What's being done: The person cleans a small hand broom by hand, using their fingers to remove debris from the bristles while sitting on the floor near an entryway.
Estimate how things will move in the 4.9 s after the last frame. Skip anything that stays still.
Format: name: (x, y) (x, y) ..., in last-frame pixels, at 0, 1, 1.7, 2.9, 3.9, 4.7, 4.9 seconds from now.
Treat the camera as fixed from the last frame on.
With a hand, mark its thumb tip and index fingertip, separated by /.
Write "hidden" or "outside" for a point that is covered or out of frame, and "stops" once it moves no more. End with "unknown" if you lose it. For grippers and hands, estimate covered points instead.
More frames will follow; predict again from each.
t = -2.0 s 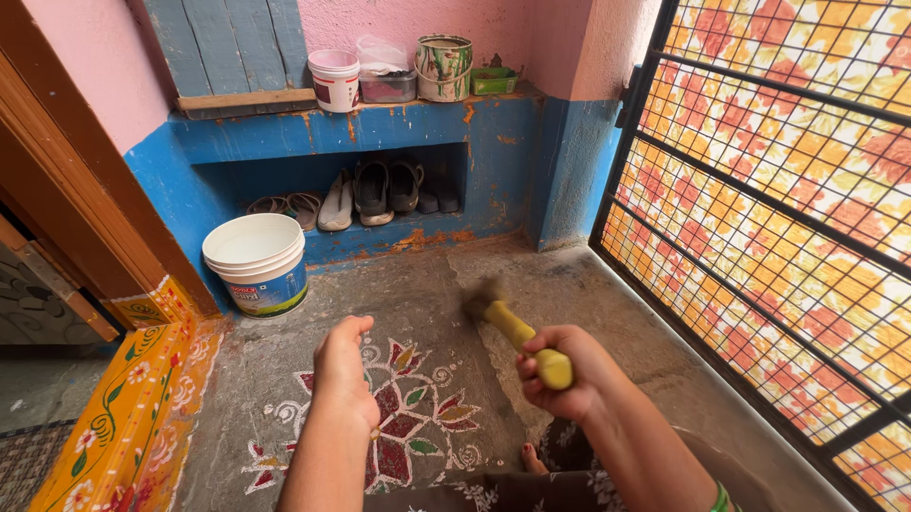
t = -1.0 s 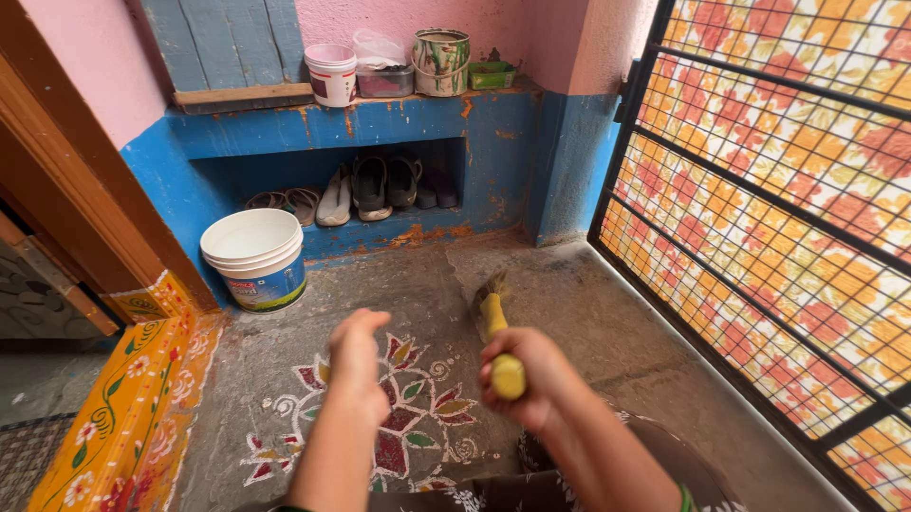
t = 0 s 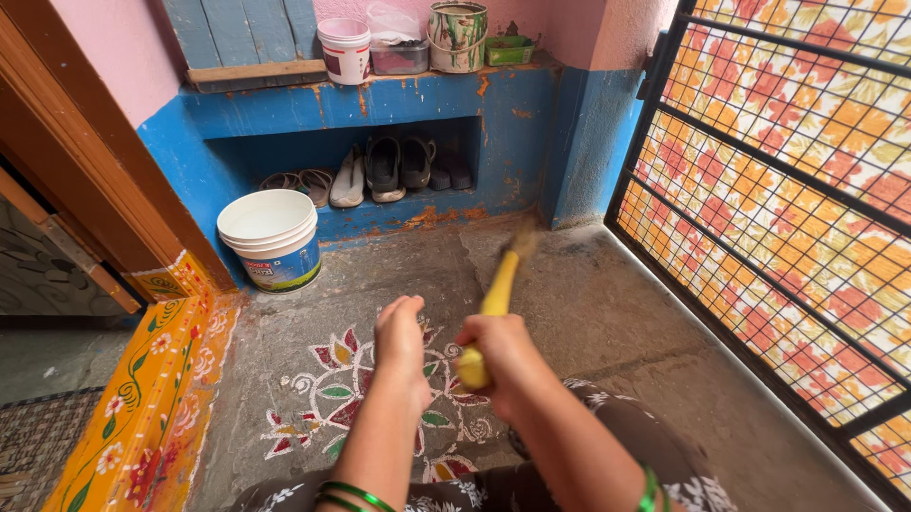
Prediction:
small hand broom with yellow handle: (495, 300) (476, 353) (493, 360) (515, 347) (483, 319) (469, 308) (487, 339)
left hand: (419, 300)/(406, 296) (484, 402)/(475, 386) (501, 395)/(489, 377) (525, 373)/(523, 361) (499, 351)/(494, 345) (491, 336)/(488, 338) (510, 360)/(509, 362)
right hand: (465, 330)/(477, 325) (484, 310)/(470, 285) (481, 316)/(465, 299) (503, 292)/(482, 287) (497, 289)/(479, 287) (496, 296)/(476, 291) (490, 318)/(471, 306)

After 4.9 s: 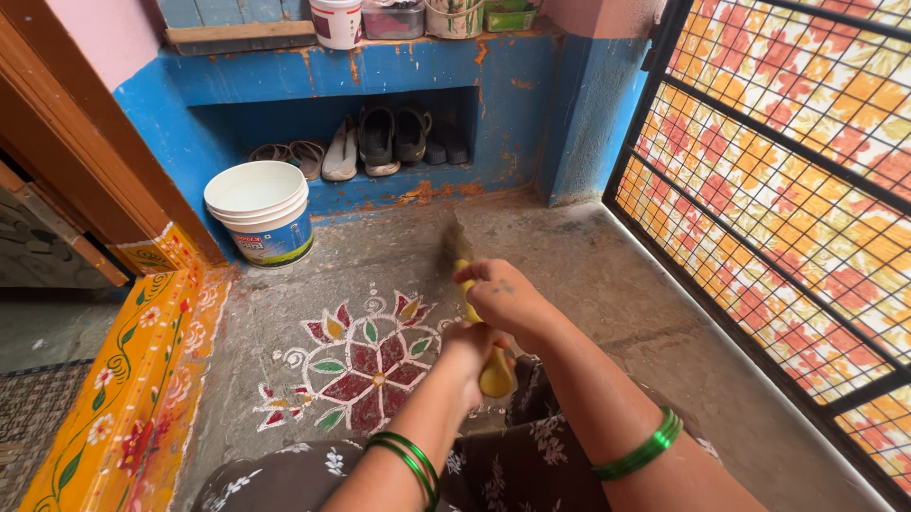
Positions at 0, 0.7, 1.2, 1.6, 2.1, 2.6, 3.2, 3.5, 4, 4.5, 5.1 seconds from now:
small hand broom with yellow handle: (473, 313) (399, 291) (348, 344) (397, 292) (410, 335) (421, 290) (482, 288) (454, 288) (502, 295) (465, 334) (496, 282)
left hand: (496, 334)/(495, 337) (277, 305)/(296, 298) (269, 294)/(261, 289) (312, 292)/(298, 285) (369, 286)/(349, 282) (394, 292)/(376, 288) (410, 292)/(385, 287) (437, 293)/(414, 286) (448, 287)/(408, 284) (446, 288)/(410, 285) (321, 265)/(266, 271)
right hand: (476, 292)/(456, 280) (422, 285)/(406, 297) (384, 328)/(367, 342) (404, 310)/(406, 309) (434, 342)/(423, 345) (426, 313)/(428, 316) (486, 296)/(485, 299) (456, 306)/(456, 308) (507, 312)/(509, 313) (458, 330)/(457, 336) (475, 298)/(484, 296)

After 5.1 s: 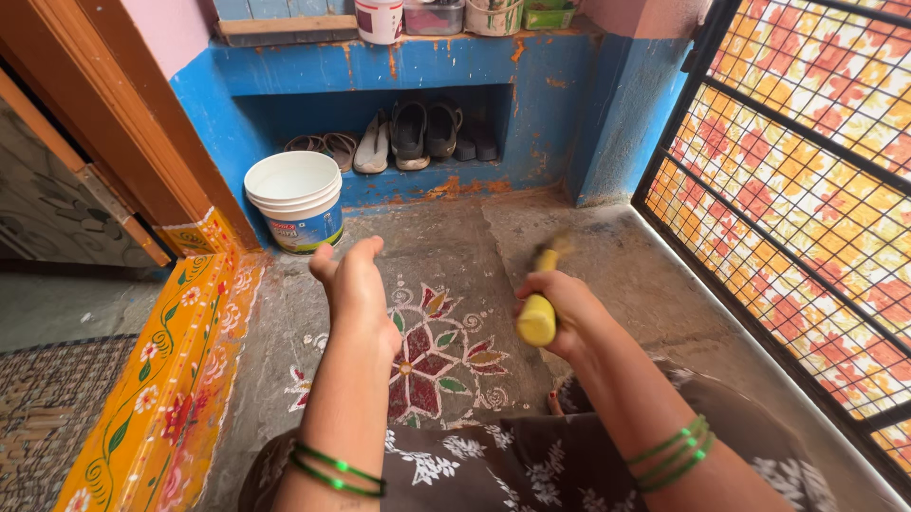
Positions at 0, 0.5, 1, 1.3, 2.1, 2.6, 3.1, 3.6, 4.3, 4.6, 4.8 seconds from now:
small hand broom with yellow handle: (544, 273) (371, 347) (396, 321) (404, 355) (417, 328) (424, 309) (466, 296) (453, 303) (490, 287) (497, 296) (527, 289)
left hand: (384, 245)/(325, 250) (348, 265)/(298, 277) (364, 267)/(312, 277) (380, 264)/(326, 276) (395, 263)/(373, 278) (407, 261)/(388, 274) (411, 263)/(379, 274) (428, 264)/(413, 275) (447, 267)/(414, 273) stops
right hand: (523, 288)/(531, 286) (390, 352)/(379, 358) (420, 347)/(409, 344) (420, 368)/(399, 365) (442, 342)/(430, 344) (434, 324)/(430, 327) (473, 313)/(470, 316) (475, 316)/(466, 320) (506, 304)/(503, 307) (526, 315)/(519, 316) (531, 309)/(531, 313)

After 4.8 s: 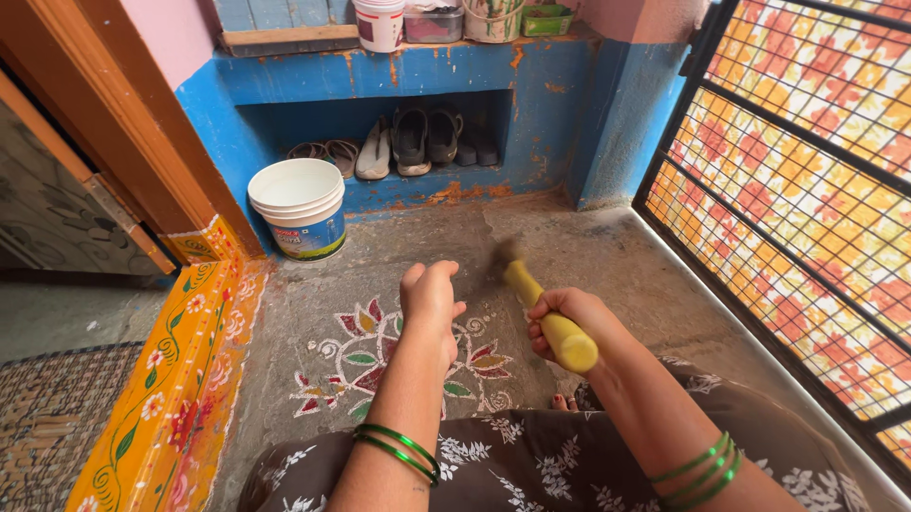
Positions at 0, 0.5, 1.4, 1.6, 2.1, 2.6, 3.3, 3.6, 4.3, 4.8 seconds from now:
small hand broom with yellow handle: (530, 290) (417, 320) (419, 336) (433, 370) (481, 305) (445, 340) (447, 327) (451, 337) (475, 292) (467, 296)
left hand: (455, 268)/(417, 271) (400, 276)/(366, 283) (406, 274)/(341, 292) (418, 275)/(351, 290) (421, 276)/(351, 293) (426, 274)/(362, 290) (432, 274)/(368, 287) (429, 271)/(363, 286) (454, 268)/(389, 270) (459, 265)/(398, 265)
right hand: (534, 310)/(534, 314) (436, 336)/(429, 336) (430, 357)/(418, 351) (428, 369)/(420, 370) (487, 322)/(486, 326) (461, 350)/(454, 351) (455, 348)/(439, 330) (476, 347)/(458, 343) (500, 274)/(478, 292) (482, 293)/(472, 304)

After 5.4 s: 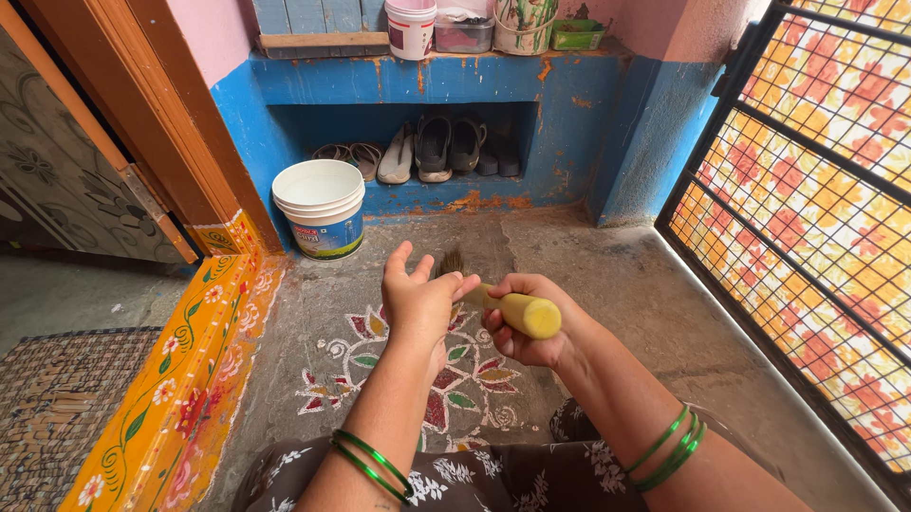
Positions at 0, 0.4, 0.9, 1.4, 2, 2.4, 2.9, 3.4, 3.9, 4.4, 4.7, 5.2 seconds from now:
small hand broom with yellow handle: (487, 296) (442, 318) (493, 307) (497, 300) (498, 302) (497, 300) (498, 300) (497, 300) (497, 300) (497, 298) (487, 295) (437, 351)
left hand: (452, 281)/(404, 244) (433, 281)/(385, 246) (426, 284)/(380, 247) (425, 297)/(385, 249) (429, 302)/(386, 251) (429, 303)/(386, 251) (430, 302)/(385, 251) (429, 301)/(386, 251) (428, 299)/(384, 251) (429, 299)/(383, 251) (420, 293)/(361, 260) (433, 287)/(356, 271)
right hand: (495, 289)/(488, 300) (454, 316)/(448, 331) (524, 309)/(514, 323) (502, 305)/(506, 313) (501, 308)/(505, 317) (504, 306)/(507, 316) (503, 308)/(505, 317) (502, 309)/(506, 317) (501, 309)/(505, 315) (504, 308)/(507, 314) (488, 316)/(489, 317) (458, 363)/(450, 366)

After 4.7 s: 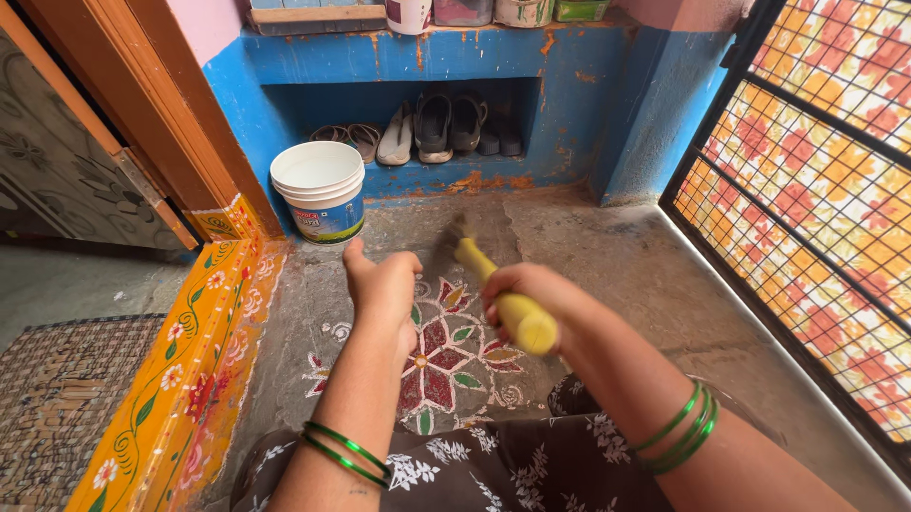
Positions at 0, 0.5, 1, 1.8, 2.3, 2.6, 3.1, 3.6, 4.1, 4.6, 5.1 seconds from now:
small hand broom with yellow handle: (484, 270) (435, 328) (502, 255) (529, 275) (448, 317) (508, 287) (483, 258) (509, 287) (469, 284) (431, 323) (412, 334)
left hand: (416, 269)/(355, 238) (429, 263)/(350, 250) (432, 268)/(355, 248) (425, 278)/(354, 241) (435, 275)/(368, 239) (439, 267)/(364, 239) (446, 262)/(363, 237) (435, 264)/(358, 241) (425, 262)/(348, 240) (397, 258)/(320, 254) (375, 245)/(294, 274)
right hand: (486, 291)/(487, 292) (457, 339)/(448, 342) (489, 284)/(493, 285) (540, 283)/(538, 291) (475, 318)/(467, 326) (550, 292)/(540, 303) (485, 287)/(487, 287) (546, 296)/(537, 308) (498, 303)/(485, 303) (493, 335)/(466, 317) (447, 351)/(421, 338)

